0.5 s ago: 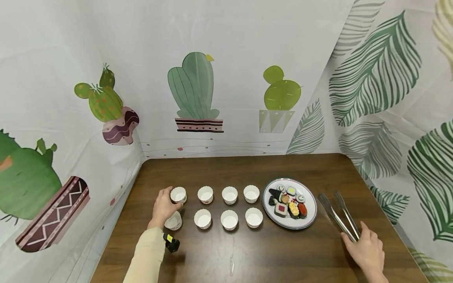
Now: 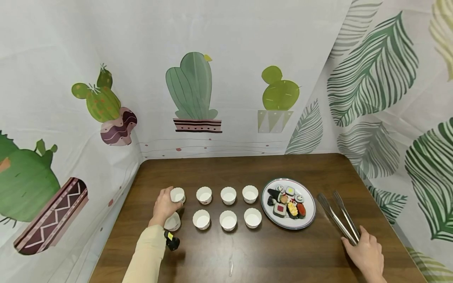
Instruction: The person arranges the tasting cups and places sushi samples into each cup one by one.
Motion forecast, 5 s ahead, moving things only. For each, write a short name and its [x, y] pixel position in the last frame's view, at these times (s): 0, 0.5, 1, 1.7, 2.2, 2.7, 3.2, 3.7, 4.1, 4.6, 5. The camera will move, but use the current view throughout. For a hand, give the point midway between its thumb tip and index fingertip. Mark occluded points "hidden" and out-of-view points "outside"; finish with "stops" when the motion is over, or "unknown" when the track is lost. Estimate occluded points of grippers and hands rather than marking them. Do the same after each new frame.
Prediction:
metal tongs: [348, 228] [348, 228] [347, 228] [347, 227] [348, 227] [349, 226] [345, 217] [338, 210] [331, 208] [326, 206] [324, 204]
right hand: [356, 234] [357, 235] [356, 237] [358, 236] [358, 236] [361, 235] [359, 228] [351, 221] [345, 218] [339, 215] [339, 212]

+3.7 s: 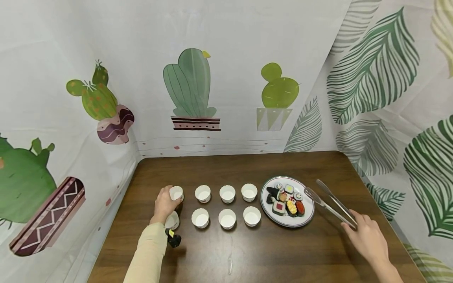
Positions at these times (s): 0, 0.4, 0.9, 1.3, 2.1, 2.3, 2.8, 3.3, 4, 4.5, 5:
metal tongs: [337, 208] [330, 207] [325, 204] [324, 203] [321, 202] [321, 202] [321, 202] [319, 199] [306, 192] [289, 188] [275, 184]
small white sushi roll with dark center: [297, 197] [297, 197] [297, 197] [297, 197] [298, 194] [297, 194] [298, 194] [296, 190] [283, 185] [266, 182] [252, 179]
right hand: [350, 219] [344, 217] [338, 213] [338, 210] [336, 209] [336, 209] [336, 209] [335, 205] [322, 196] [304, 192] [288, 188]

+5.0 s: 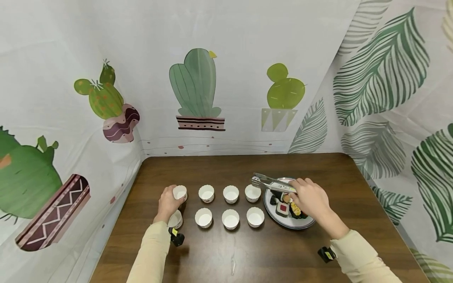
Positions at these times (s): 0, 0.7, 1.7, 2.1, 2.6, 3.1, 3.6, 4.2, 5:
metal tongs: [279, 186] [256, 183] [223, 186] [212, 189] [203, 188] [200, 189] [196, 190] [197, 191] [209, 189]
small white sushi roll with dark center: [256, 180] [234, 180] [202, 184] [193, 187] [184, 188] [182, 189] [178, 191] [179, 195] [179, 195]
right hand: [293, 190] [269, 186] [234, 188] [224, 190] [216, 189] [213, 190] [210, 192] [211, 191] [219, 190]

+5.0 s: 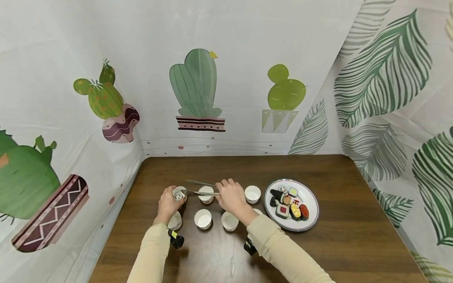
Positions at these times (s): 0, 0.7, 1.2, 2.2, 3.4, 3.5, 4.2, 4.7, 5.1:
metal tongs: [209, 190] [224, 190] [240, 190] [279, 192] [318, 203] [319, 203] [319, 202] [317, 198] [316, 197]
right hand: [219, 191] [236, 192] [252, 193] [292, 198] [330, 211] [330, 211] [332, 209] [330, 204] [330, 203]

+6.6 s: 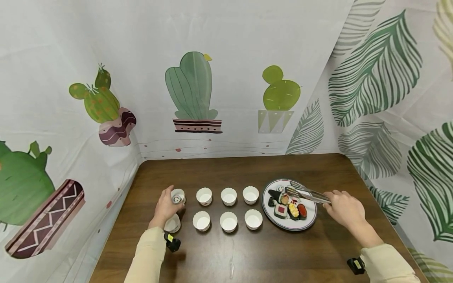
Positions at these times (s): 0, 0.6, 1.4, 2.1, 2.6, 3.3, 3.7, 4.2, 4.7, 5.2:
metal tongs: [314, 196] [314, 195] [312, 194] [308, 193] [304, 191] [291, 188] [279, 186] [262, 187] [244, 189] [230, 191]
sushi roll with light green center: [291, 189] [290, 188] [288, 187] [285, 185] [280, 184] [268, 181] [256, 180] [240, 182] [223, 185] [210, 189]
left hand: [179, 195] [185, 189] [202, 191] [205, 194] stops
right hand: [327, 201] [327, 200] [326, 199] [323, 197] [319, 196] [306, 191] [293, 191] [276, 190] [258, 191] [244, 193]

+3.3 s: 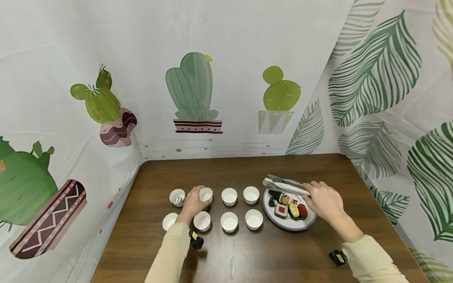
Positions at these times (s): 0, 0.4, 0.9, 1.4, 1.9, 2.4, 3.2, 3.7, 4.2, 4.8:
metal tongs: [292, 188] [280, 186] [262, 187] [244, 189] [231, 191] [224, 193] [223, 194] [224, 194] [225, 193] [230, 194]
sushi roll with light green center: [268, 181] [257, 180] [240, 182] [224, 185] [211, 190] [206, 192] [205, 193] [204, 198] stops
right hand: [306, 191] [294, 190] [276, 190] [258, 191] [245, 193] [238, 194] [238, 194] [238, 195] [241, 194] [245, 195]

